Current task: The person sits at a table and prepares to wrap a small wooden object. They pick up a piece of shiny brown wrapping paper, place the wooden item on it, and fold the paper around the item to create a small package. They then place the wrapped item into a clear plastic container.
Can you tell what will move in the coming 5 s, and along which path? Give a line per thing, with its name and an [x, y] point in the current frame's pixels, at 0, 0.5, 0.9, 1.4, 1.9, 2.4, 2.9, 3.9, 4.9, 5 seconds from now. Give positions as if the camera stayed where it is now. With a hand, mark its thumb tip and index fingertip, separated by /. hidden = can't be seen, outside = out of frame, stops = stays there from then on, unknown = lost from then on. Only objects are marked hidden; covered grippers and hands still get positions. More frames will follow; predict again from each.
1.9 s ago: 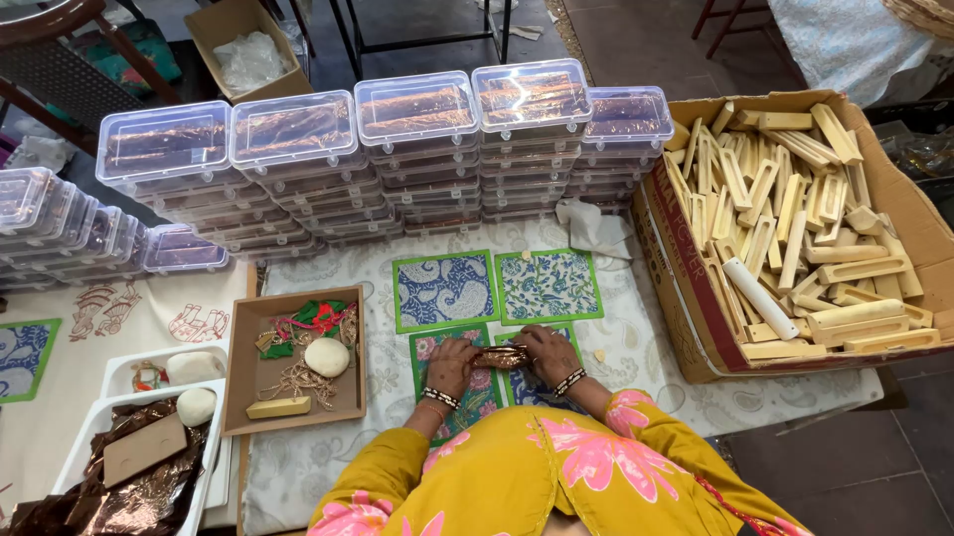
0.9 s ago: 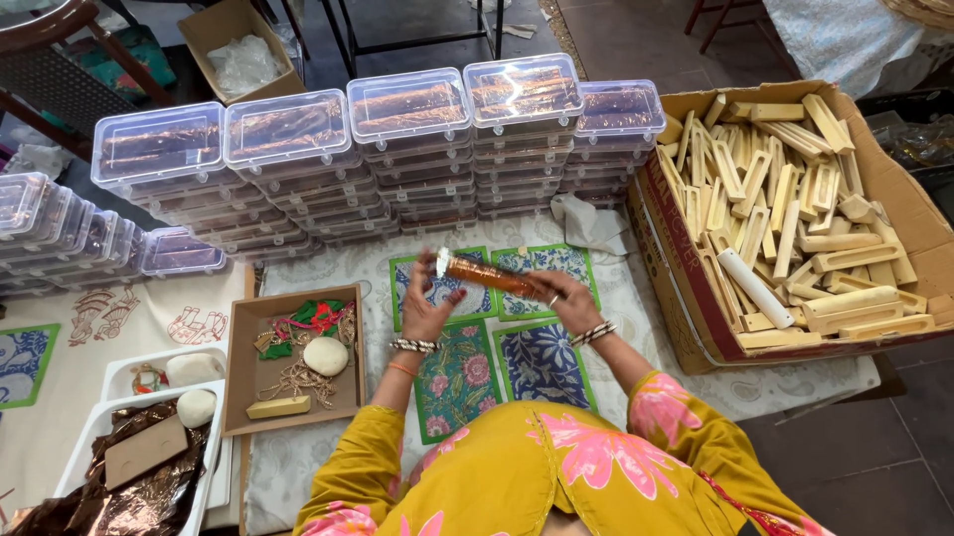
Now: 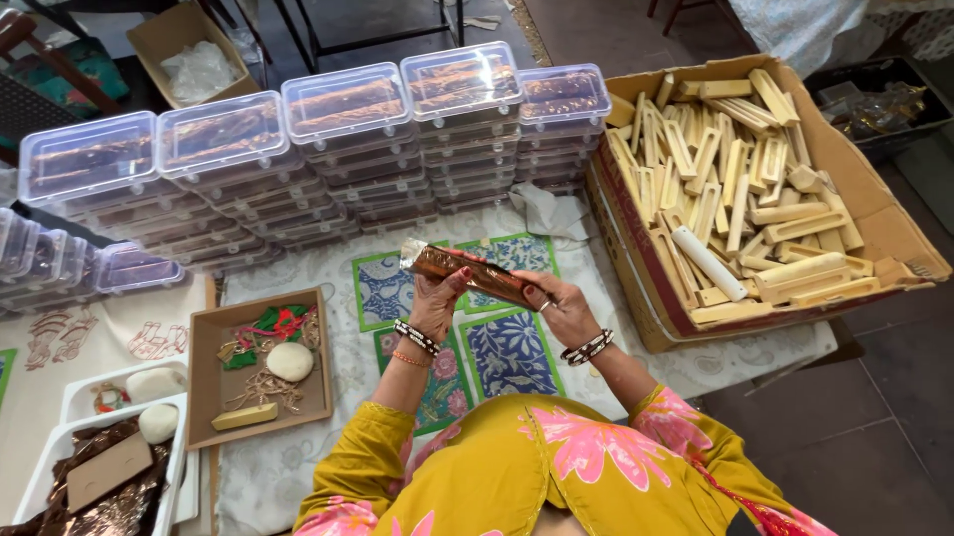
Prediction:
shiny brown foil-wrapped package: [477, 274] [542, 290] [594, 220] [593, 222] [596, 223] [609, 217] stops
left hand: [465, 272]/[456, 256] [514, 284]/[507, 265] [494, 350]/[456, 320] stops
right hand: [527, 291]/[516, 275] [571, 321]/[569, 290] [595, 248]/[593, 245] [596, 238]/[592, 242] [597, 237]/[599, 240] [589, 272]/[584, 263] [643, 194]/[644, 187] [734, 170]/[751, 160] [705, 190]/[733, 177] [696, 204]/[700, 184]

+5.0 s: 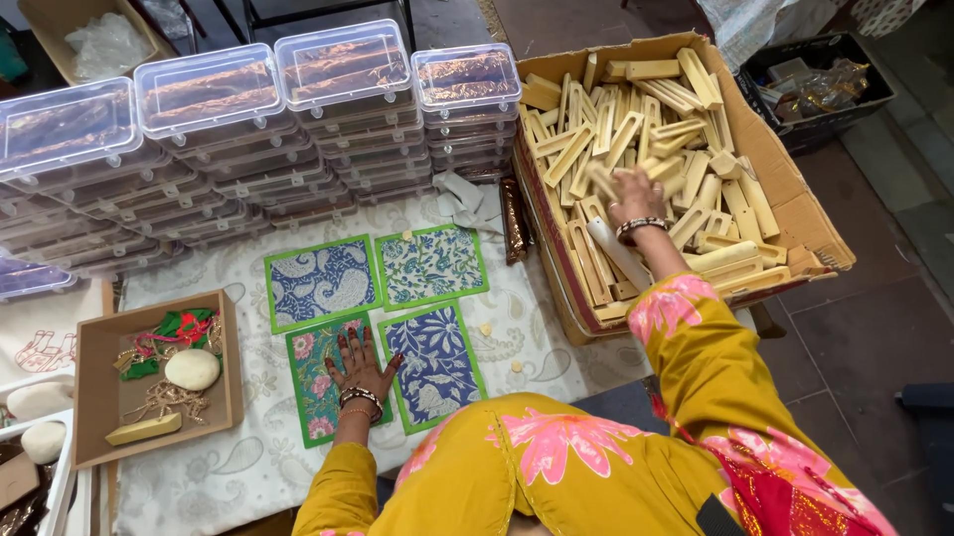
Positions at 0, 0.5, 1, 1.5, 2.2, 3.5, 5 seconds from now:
right hand: [607, 206]/[613, 185] [637, 171]/[650, 167] [577, 184]/[600, 172] [674, 165]/[686, 149] [639, 179]/[658, 166] [545, 161]/[562, 136] [608, 149]/[625, 127]

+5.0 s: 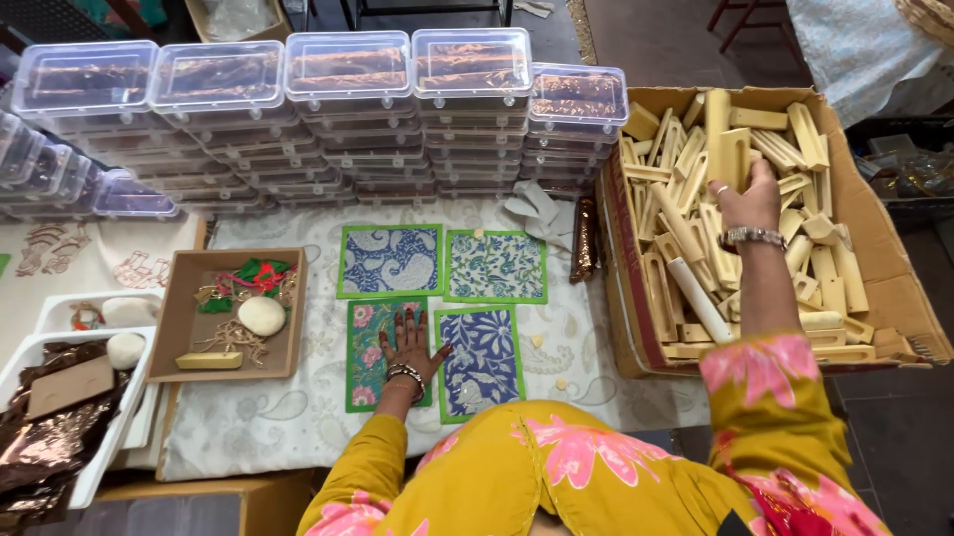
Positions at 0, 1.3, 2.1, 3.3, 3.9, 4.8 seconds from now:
white wiping cloth: [540, 213] [540, 213] [540, 213] [410, 281] [439, 304] [365, 301]
grooved pale wooden block: [718, 131] [402, 313] [412, 311] [400, 314] [409, 308] [428, 284]
grooved pale wooden block: [736, 158] [341, 345] [358, 332] stops
left hand: [450, 347]/[421, 312] [384, 351]/[373, 315] [375, 344]/[380, 313] [396, 329]/[371, 273] [409, 319]/[413, 297] [409, 323]/[418, 321]
right hand: [711, 185]/[732, 166] [420, 333]/[407, 314] [486, 315]/[489, 300] [432, 298]/[427, 293] [432, 311]/[430, 290] [372, 323]/[365, 298]

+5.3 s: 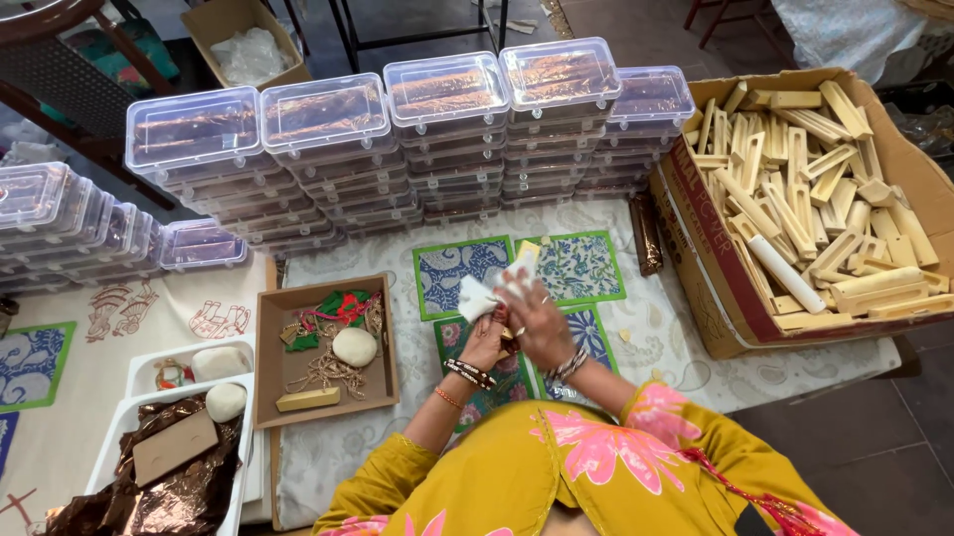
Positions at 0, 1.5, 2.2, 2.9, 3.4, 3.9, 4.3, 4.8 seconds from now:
white wiping cloth: [489, 290] [553, 268] [527, 271] [554, 242] [543, 244] [541, 249] [486, 301] [559, 247]
grooved pale wooden block: [520, 278] [538, 321] [533, 317] [539, 307] [525, 304] [524, 304] [537, 281] [534, 301]
left hand: [504, 311]/[512, 319] [519, 338]/[532, 319] [522, 329]/[525, 324] [518, 312]/[537, 322] [498, 307]/[515, 305] [518, 318]/[522, 309] [530, 335]/[526, 314] [509, 306]/[528, 325]
right hand: [511, 311]/[499, 287] [564, 271]/[560, 262] [544, 278]/[537, 259] [576, 261]/[572, 246] [559, 263]/[551, 253] [558, 268]/[552, 258] [515, 319]/[508, 298] [585, 260]/[564, 265]

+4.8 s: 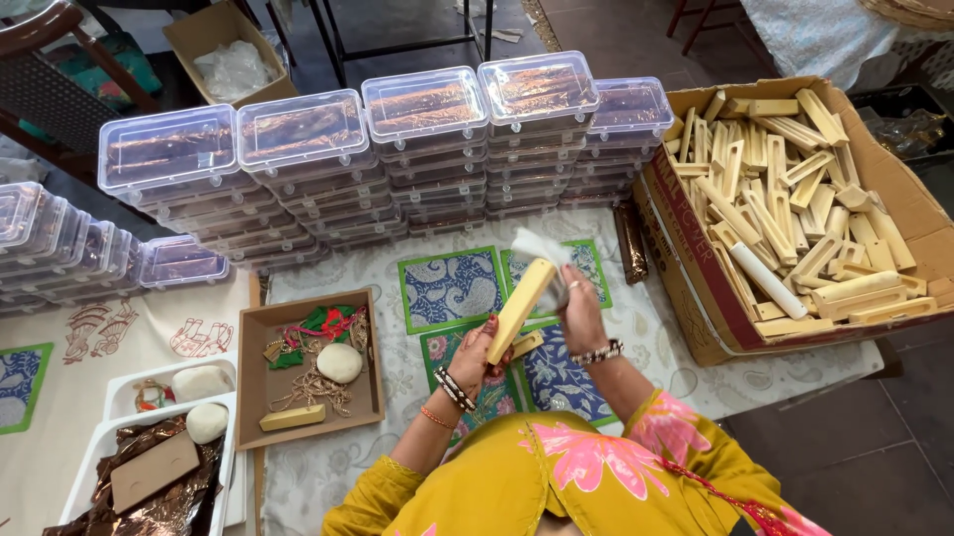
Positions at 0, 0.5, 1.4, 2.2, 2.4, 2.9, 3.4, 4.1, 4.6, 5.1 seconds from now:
white wiping cloth: [543, 256] [505, 296] [473, 302] [500, 325] [506, 328] [504, 298] [516, 261] [532, 262] [515, 291] [550, 267]
grooved pale wooden block: [519, 310] [495, 311] [531, 299] [455, 312] [449, 321] stops
grooved pale wooden block: [525, 344] [525, 344] [525, 344] [525, 344] [498, 347] [506, 337] [535, 333] [536, 334] [533, 326] [532, 324]
left hand: [494, 316]/[513, 334] [505, 335]/[486, 308] [471, 320]/[504, 313] [441, 335]/[434, 320] [482, 359]/[474, 333] [484, 327]/[495, 360] [499, 327]/[510, 358] [507, 323]/[522, 341] [514, 336]/[523, 337] [525, 358]/[516, 341]
right hand: [568, 268]/[549, 273] [520, 315]/[517, 301] [495, 338]/[488, 306] [510, 361]/[501, 339] [518, 356]/[504, 338] [517, 316]/[517, 297] [536, 272]/[530, 267] [532, 266]/[528, 270] [498, 332]/[489, 325] [562, 281]/[554, 289]

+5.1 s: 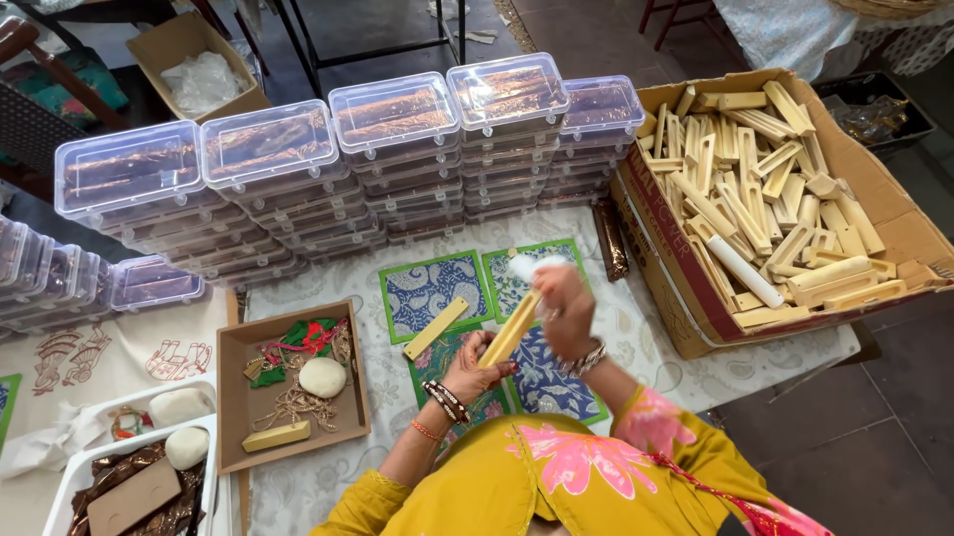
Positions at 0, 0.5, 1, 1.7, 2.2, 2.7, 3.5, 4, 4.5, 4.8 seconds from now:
white wiping cloth: [534, 268] [535, 297] [476, 295] [515, 346] [541, 280] [535, 275] [558, 259] [507, 305] [488, 302] [505, 301]
grooved pale wooden block: [510, 331] [512, 336] [496, 301] [499, 354] [496, 321] [510, 311] [528, 330] [503, 351] [500, 315] [498, 309]
left hand: [515, 359]/[505, 343] [523, 373]/[513, 346] [496, 332]/[494, 326] [515, 364]/[501, 358] [466, 337]/[479, 342] [500, 348]/[506, 342] [513, 367]/[520, 342] [518, 377]/[496, 360] [509, 355]/[512, 356] [507, 359]/[473, 327]
right hand: [546, 281]/[539, 290] [533, 278]/[539, 288] [495, 310]/[492, 293] [504, 354]/[527, 341] [568, 279]/[545, 276] [531, 289]/[524, 279] [567, 253]/[555, 262] [504, 311]/[510, 306] [512, 313]/[491, 314] [506, 322]/[513, 289]

